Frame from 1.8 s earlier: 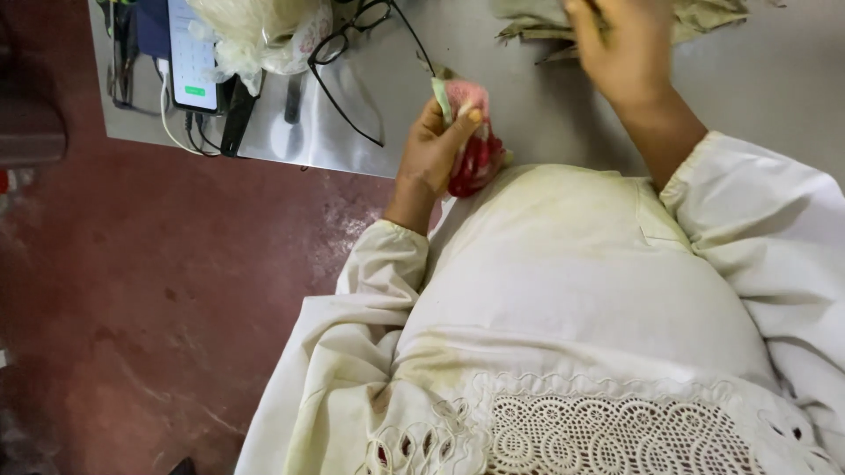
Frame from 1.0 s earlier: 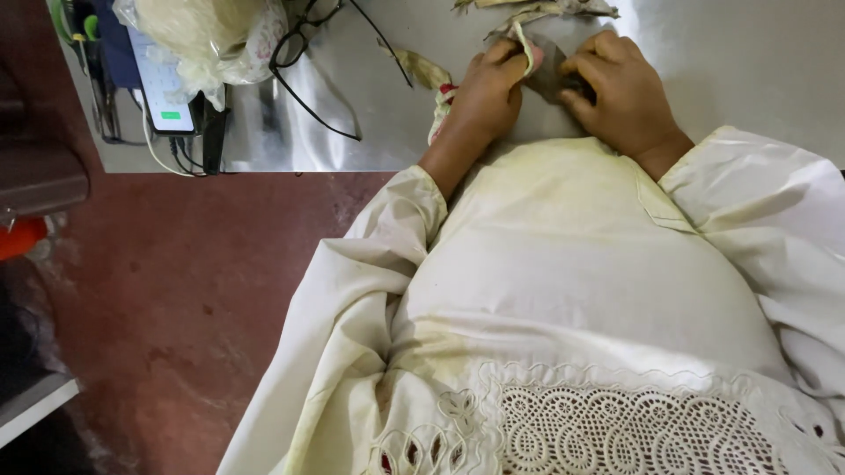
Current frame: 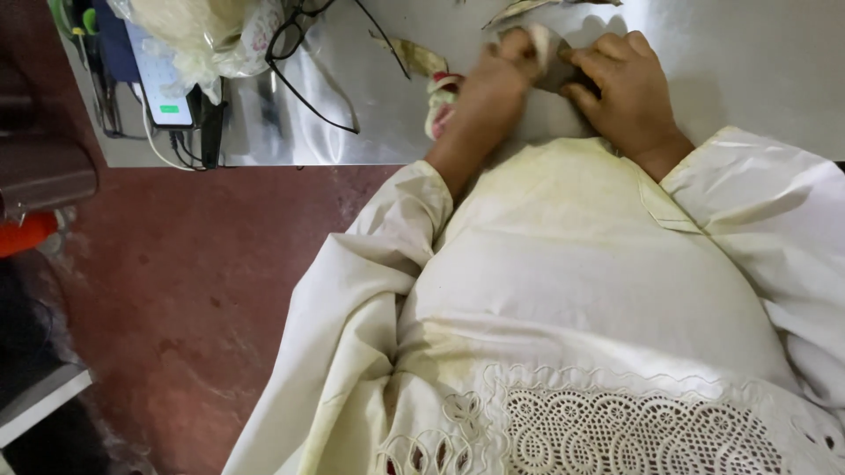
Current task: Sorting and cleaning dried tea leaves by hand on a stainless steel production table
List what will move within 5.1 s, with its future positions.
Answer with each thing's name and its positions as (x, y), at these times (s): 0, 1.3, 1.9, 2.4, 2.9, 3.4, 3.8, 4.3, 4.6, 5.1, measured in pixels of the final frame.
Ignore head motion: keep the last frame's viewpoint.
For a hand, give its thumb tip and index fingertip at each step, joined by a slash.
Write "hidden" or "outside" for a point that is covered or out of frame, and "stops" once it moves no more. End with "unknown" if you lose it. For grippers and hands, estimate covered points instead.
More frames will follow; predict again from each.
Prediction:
red and white floral cloth: (444, 103) (434, 79) (424, 67) (462, 87) (469, 77) (483, 53) (482, 52) (452, 76) (473, 93) (473, 79)
dried grey-green leaf: (554, 63) (552, 52) (580, 58) (596, 44) (604, 42) (601, 52) (599, 43) (589, 61) (643, 40) hidden
left hand: (538, 72)/(546, 69) (493, 75)/(516, 51) (491, 56)/(524, 38) (551, 102)/(562, 96) (571, 70)/(566, 72) (594, 43)/(616, 6) (575, 52)/(579, 47) (527, 84)/(544, 85) (536, 28)/(556, 0) (563, 77)/(597, 54)
right hand: (563, 89)/(564, 52) (577, 114)/(569, 71) (609, 66)/(619, 54) (605, 70)/(607, 36) (592, 75)/(606, 74) (590, 77)/(600, 66) (594, 76)/(598, 58) (601, 58)/outside (657, 22)/(695, 17) (613, 91)/(617, 79)

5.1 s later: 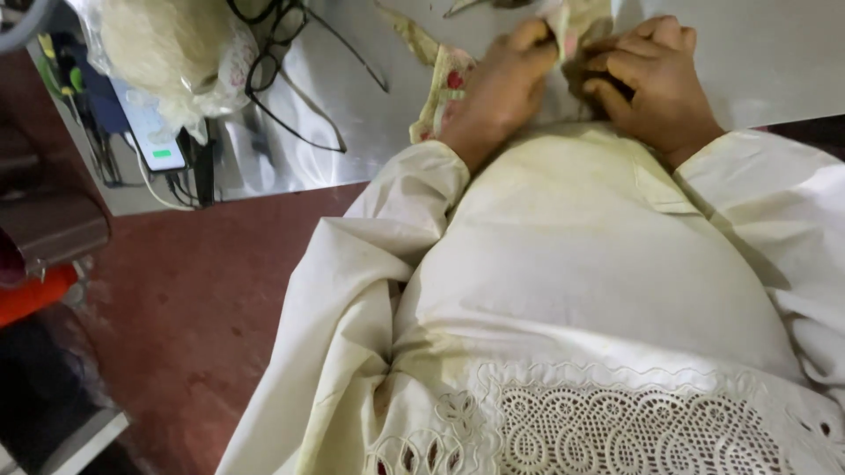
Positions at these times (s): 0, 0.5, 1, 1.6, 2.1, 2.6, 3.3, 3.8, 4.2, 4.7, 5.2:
red and white floral cloth: (446, 90) (455, 67) (455, 64) (458, 55) (465, 55) (566, 20) (559, 26) (567, 16) (556, 20) (549, 13) (538, 13)
dried olive-brown leaf: (588, 40) (580, 55) (575, 56) (576, 56) (612, 25) (594, 47) (597, 34) (593, 35) (621, 21) outside outside
left hand: (533, 78)/(563, 51) (559, 44)/(577, 31) (559, 37)/(578, 21) (553, 21)/(566, 12) (561, 48)/(590, 20) (567, 45)/(574, 37) (544, 56)/(576, 42) (526, 54)/(551, 40) (530, 52)/(561, 37) (530, 42)/(546, 36) (518, 41)/(533, 37)
right hand: (584, 84)/(586, 72) (590, 83)/(598, 28) (586, 89)/(596, 30) (595, 105)/(595, 37) (601, 44)/(626, 21) (596, 46)/(613, 6) (613, 45)/(615, 19) (627, 32)/(615, 10) (581, 12)/outside (625, 54)/(623, 39) (603, 47)/(622, 38)

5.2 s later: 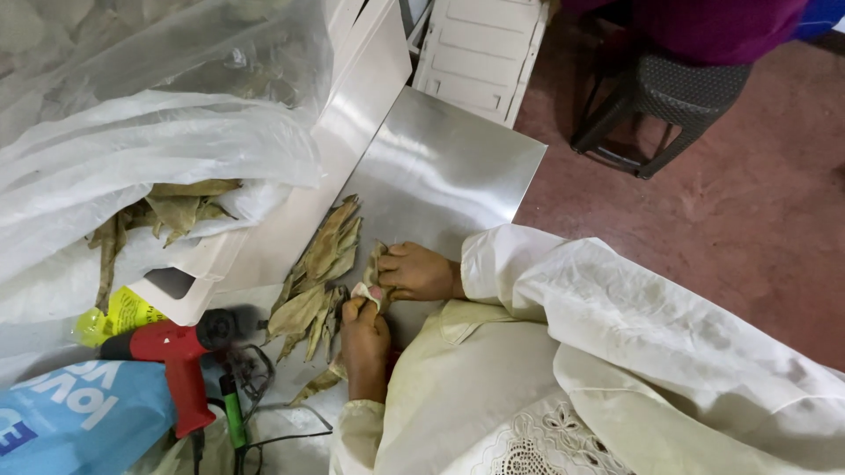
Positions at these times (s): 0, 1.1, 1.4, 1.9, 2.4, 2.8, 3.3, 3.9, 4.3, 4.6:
red and white floral cloth: (367, 294) (366, 274) (377, 292) (370, 293) (364, 280) (382, 329) (387, 326) (391, 339) (389, 338) (387, 346)
dried olive-brown leaf: (376, 264) (379, 278) (364, 274) (372, 273) (371, 279) (372, 285) (370, 282) (379, 293) (377, 287) (374, 285)
left hand: (371, 314)/(378, 302) (384, 288)/(380, 283) (393, 309)/(391, 301) (379, 303)/(384, 305) (370, 286)/(369, 275) (353, 281)/(361, 276) (374, 308)/(379, 292) (368, 291)/(371, 286) (369, 292)/(372, 280) (366, 302)/(370, 296)
right hand: (383, 302)/(391, 285) (391, 289)/(382, 274) (391, 288)/(383, 278) (394, 289)/(381, 275) (389, 294)/(379, 276) (388, 295)/(365, 274) (389, 295)/(375, 282) (393, 292)/(368, 275) stops

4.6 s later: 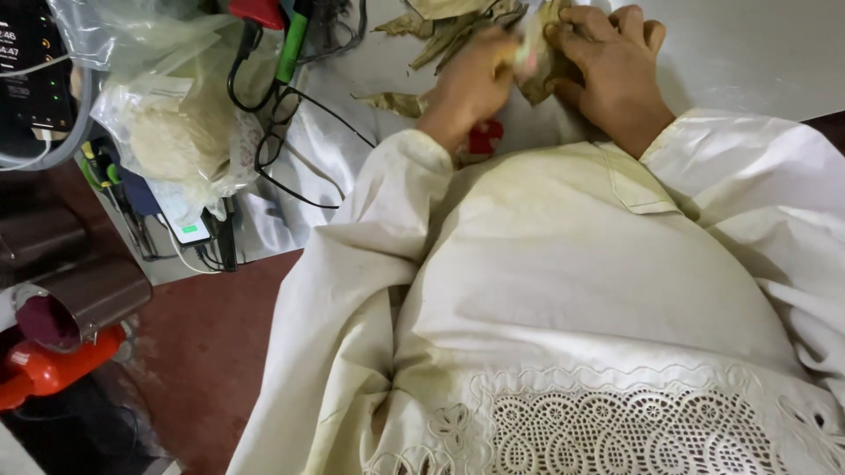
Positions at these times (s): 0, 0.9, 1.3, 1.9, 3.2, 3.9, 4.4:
red and white floral cloth: (486, 132) (447, 110) (442, 109) (442, 108) (461, 96) stops
dried olive-brown leaf: (545, 55) (542, 73) outside hidden hidden hidden hidden
left hand: (512, 65)/(523, 63) (527, 87)/(529, 69) (533, 80)/(521, 83) (527, 78)/(526, 72) (552, 90)/(563, 78) (572, 60)/(573, 61) (545, 75)/(550, 67)
right hand: (550, 88)/(549, 31) (542, 68)/outside outside unknown

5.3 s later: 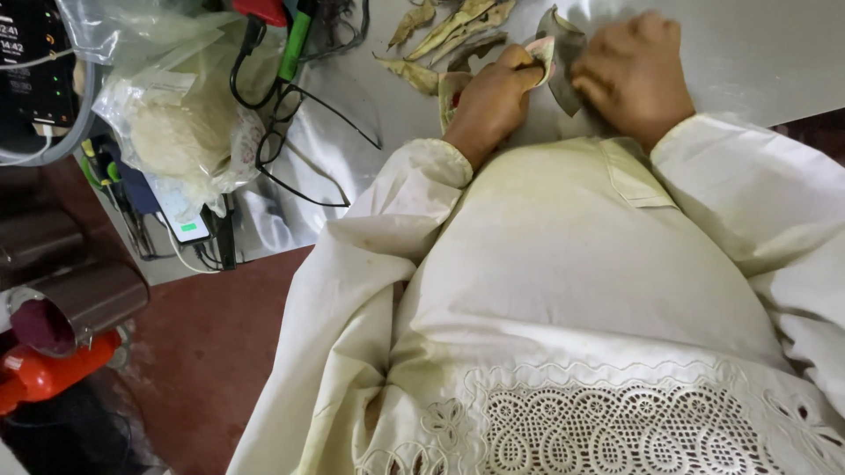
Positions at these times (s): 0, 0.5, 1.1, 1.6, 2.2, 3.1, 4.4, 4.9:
red and white floral cloth: (456, 95) (480, 99) (471, 83) (504, 118) (465, 98) (482, 101) (493, 92) (491, 96)
broad dried green leaf: (564, 55) (562, 69) (567, 72) (587, 63) (578, 81) (569, 73) (567, 56) (557, 50)
left hand: (531, 87)/(548, 75) (531, 52)/(550, 48) (556, 54)/(579, 32) (541, 53)/(540, 61) (550, 74)/(555, 56) (561, 42)/(552, 51) (503, 50)/(516, 28) (501, 52)/(503, 34)
right hand: (574, 76)/(577, 69) (577, 125)/(560, 92) (573, 129)/(556, 94) (568, 132)/(555, 93) (580, 139)/(568, 107) (575, 141)/(556, 114) (602, 78)/(608, 68) (579, 81)/(596, 45)

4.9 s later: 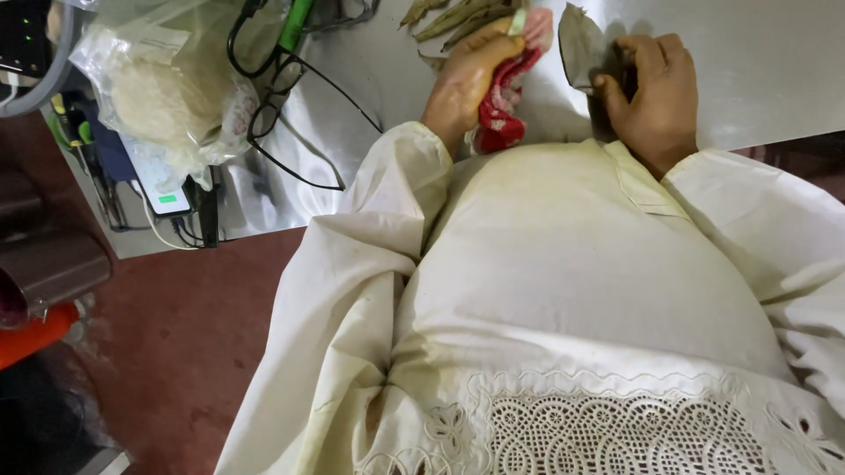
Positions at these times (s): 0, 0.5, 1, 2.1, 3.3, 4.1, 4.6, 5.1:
red and white floral cloth: (508, 90) (536, 93) (592, 45) (564, 92) (522, 108) (529, 108) (523, 106) (579, 33)
broad dried green leaf: (581, 49) (594, 59) (611, 41) (593, 38) (602, 40) (603, 43) (596, 47) (605, 33)
left hand: (524, 44)/(528, 26) (548, 68)/(563, 50) (550, 83)/(597, 58) (567, 69)/(619, 50) (546, 40)/(591, 10) (564, 36)/(598, 7) (560, 31)/(590, 5) (544, 75)/(592, 39)
right hand: (600, 83)/(622, 49) (614, 78)/(620, 67) (598, 111)/(588, 87) (584, 130)/(587, 95) (614, 110)/(603, 68) (612, 56)/(642, 32) (616, 75)/(616, 40) (580, 85)/(591, 62)

